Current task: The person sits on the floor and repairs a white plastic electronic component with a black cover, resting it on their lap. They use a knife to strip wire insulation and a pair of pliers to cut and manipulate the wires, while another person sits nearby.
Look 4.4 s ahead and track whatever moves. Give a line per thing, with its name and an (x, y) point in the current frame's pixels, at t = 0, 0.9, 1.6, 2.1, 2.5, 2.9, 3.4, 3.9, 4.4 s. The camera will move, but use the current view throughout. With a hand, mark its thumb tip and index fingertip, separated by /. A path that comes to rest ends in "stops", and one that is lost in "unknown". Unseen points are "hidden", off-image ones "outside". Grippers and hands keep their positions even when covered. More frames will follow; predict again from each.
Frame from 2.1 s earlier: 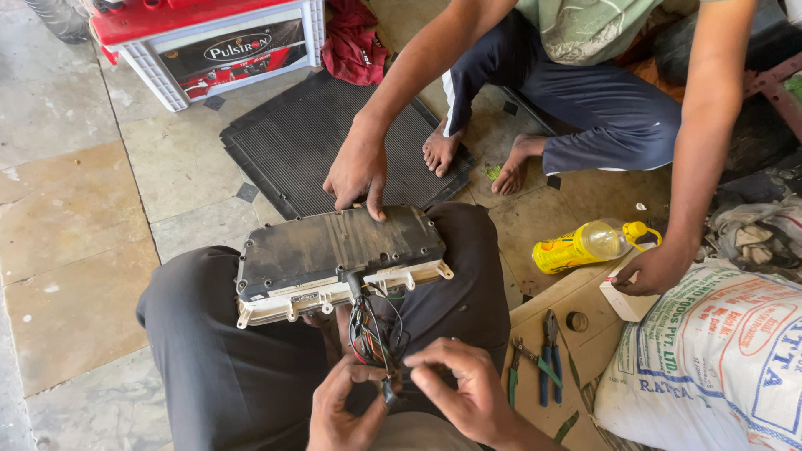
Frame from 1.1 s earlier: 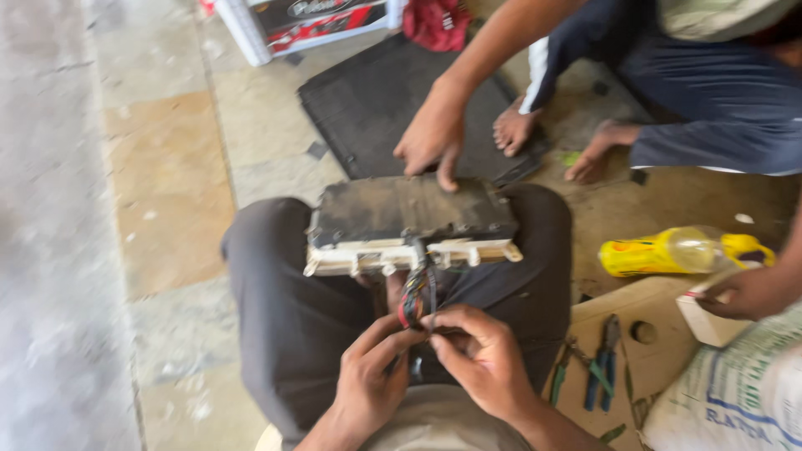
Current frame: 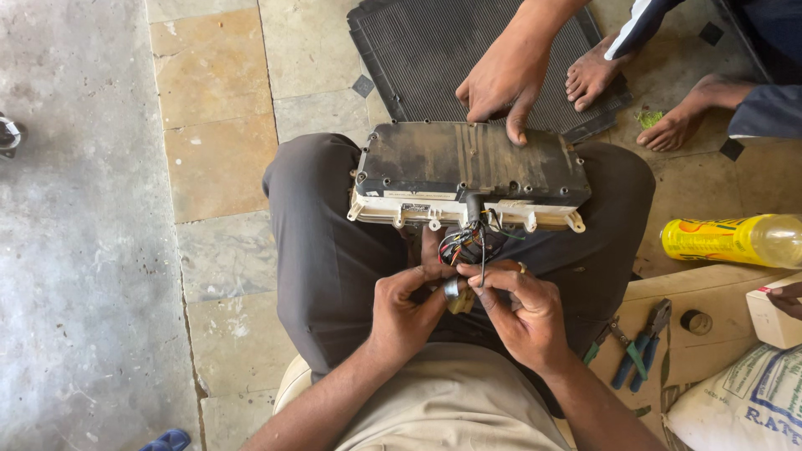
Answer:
black electrical tape: (452, 289) (458, 301) (461, 303) (463, 305) (460, 313) (467, 303) (458, 301) stops
left hand: (458, 286)/(457, 271) (467, 306)/(461, 284) (468, 307)/(467, 296) (475, 322)/(472, 292) (470, 310)/(470, 297) (457, 305)/(471, 287) (455, 300)/(462, 281) (465, 298)/(467, 279) (463, 299)/(467, 286)
right hand: (477, 287)/(477, 280) (484, 298)/(507, 299) (480, 313)/(488, 306) (470, 317)/(477, 308) (489, 307)/(486, 287) (488, 303)/(490, 293) stops

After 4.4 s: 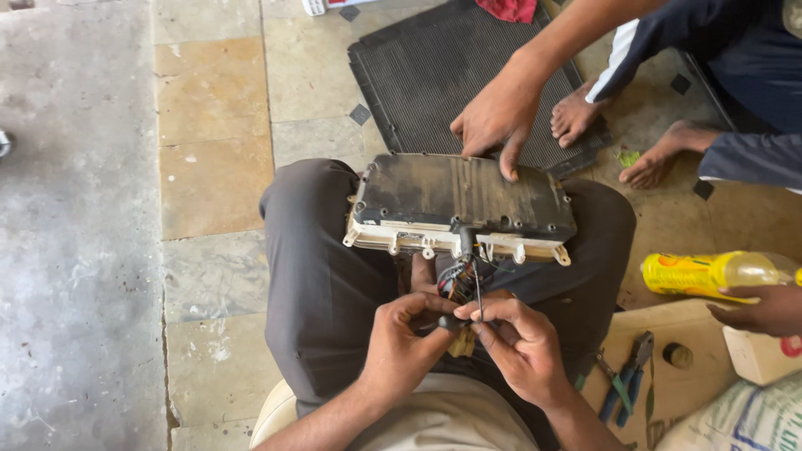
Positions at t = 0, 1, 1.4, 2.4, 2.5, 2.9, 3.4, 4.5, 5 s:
multicoloured wire bundle with connector: (461, 281) (448, 289) (445, 296) (447, 291) (447, 290) (442, 293) stops
black electrical tape: (447, 323) hidden hidden (444, 338) (450, 340) (453, 330) (452, 330) hidden (454, 336)
left hand: (454, 326)/(457, 313) (448, 330)/(447, 315) (445, 340)/(447, 329) (443, 339)/(445, 326) (444, 337)/(446, 324) (443, 334)/(439, 328) (441, 341)/(437, 332) (439, 347)/(442, 334) (450, 351)/(443, 327)
right hand: (477, 327)/(478, 320) (467, 330)/(469, 322) (458, 343)/(464, 337) (464, 333)/(464, 321) (465, 331)/(466, 318) (464, 332)/(465, 328) (459, 340)/(471, 326) (450, 342)/(457, 339) (452, 346)/(460, 343)

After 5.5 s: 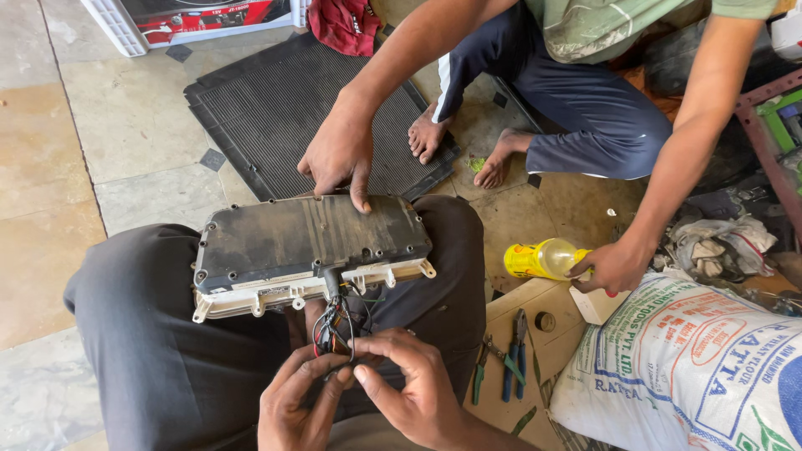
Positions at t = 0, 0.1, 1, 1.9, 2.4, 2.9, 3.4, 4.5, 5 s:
black electrical tape: (350, 366) (350, 367) (363, 348) hidden hidden hidden hidden hidden hidden
left hand: (348, 373)/(343, 358) (348, 372)/(343, 359) (350, 351)/(350, 349) (358, 375)/(356, 355) (351, 364)/(347, 350) (342, 349)/(338, 340) (345, 347)/(339, 346) (357, 370)/(340, 344) (347, 361)/(338, 350)
right hand: (360, 373)/(357, 349) (361, 372)/(356, 352) (371, 356)/(371, 346) (361, 370)/(372, 365) (369, 364)/(364, 341) (365, 357)/(358, 346) (362, 354)/(356, 339) (363, 351)/(360, 347) (364, 353)/(355, 349)

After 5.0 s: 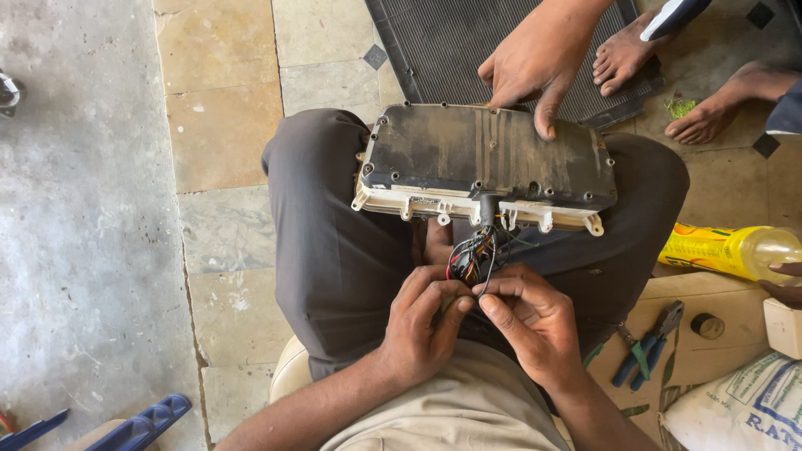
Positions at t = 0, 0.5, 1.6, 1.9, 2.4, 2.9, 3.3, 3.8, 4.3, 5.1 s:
left hand: (472, 304)/(466, 290) (475, 312)/(471, 300) (456, 310)/(438, 277) (456, 313)/(441, 296) (460, 310)/(455, 281) (455, 299)/(461, 279) (453, 299)/(459, 281) (448, 302)/(454, 279) (445, 296)/(445, 279) (457, 302)/(461, 281)
right hand: (489, 301)/(480, 294) (479, 321)/(477, 299) (512, 311)/(533, 271) (516, 310)/(532, 274) (496, 309)/(503, 274) (496, 314)/(494, 284) (492, 319)/(493, 286) (491, 315)/(492, 293) (501, 300)/(498, 287) (488, 316)/(502, 279)

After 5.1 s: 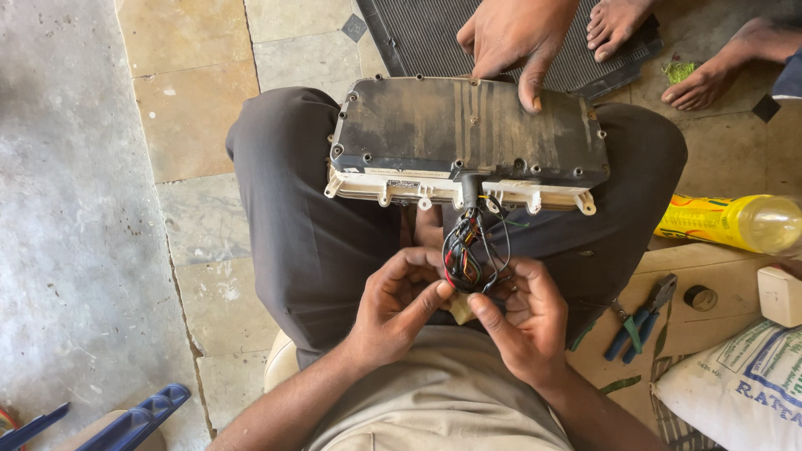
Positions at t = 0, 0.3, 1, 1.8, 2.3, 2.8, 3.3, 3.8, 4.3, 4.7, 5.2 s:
left hand: (445, 287)/(449, 266) (459, 286)/(460, 276) (449, 294)/(440, 279) (449, 291)/(454, 277) (465, 289)/(468, 277) (456, 288)/(466, 270) (461, 290)/(461, 263) (457, 288)/(458, 264) (452, 287)/(438, 268) (450, 294)/(432, 267) (478, 335)/(485, 334)
right hand: (478, 301)/(492, 262) (488, 289)/(512, 257) (487, 281)/(495, 268) (489, 283)/(496, 278) (486, 283)/(489, 272) (474, 295)/(479, 277) (472, 291)/(473, 272) (465, 291)/(471, 273) (464, 294)/(469, 278) (460, 302)/(464, 283) (495, 310)/(491, 272)

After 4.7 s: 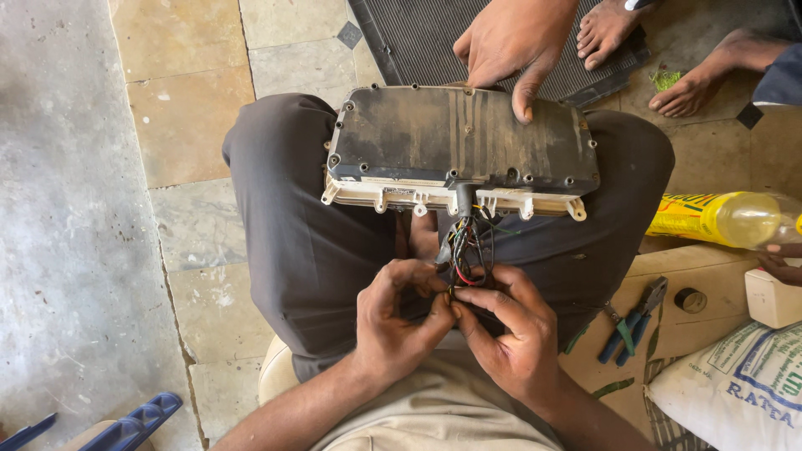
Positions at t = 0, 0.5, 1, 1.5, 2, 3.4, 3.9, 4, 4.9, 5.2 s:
multicoloured wire bundle with connector: (469, 251) (477, 257) (477, 250) (508, 254) (504, 277) (506, 257) (501, 259) stops
green-handled wire cutter: (615, 318) (615, 318) hidden hidden hidden (552, 339) (550, 341) stops
left hand: (448, 300)/(430, 272) (476, 340)/(483, 339) (487, 308)/(514, 293) (500, 313)/(509, 308) (493, 338)/(509, 293) (526, 310)/(529, 296) (522, 312)/(524, 296) (517, 308)/(521, 291) (520, 323)/(511, 303) (520, 320)/(513, 298)
right hand: (458, 307)/(462, 288) (492, 314)/(488, 277) (592, 311)/(614, 293) (553, 272)/(597, 244) unknown

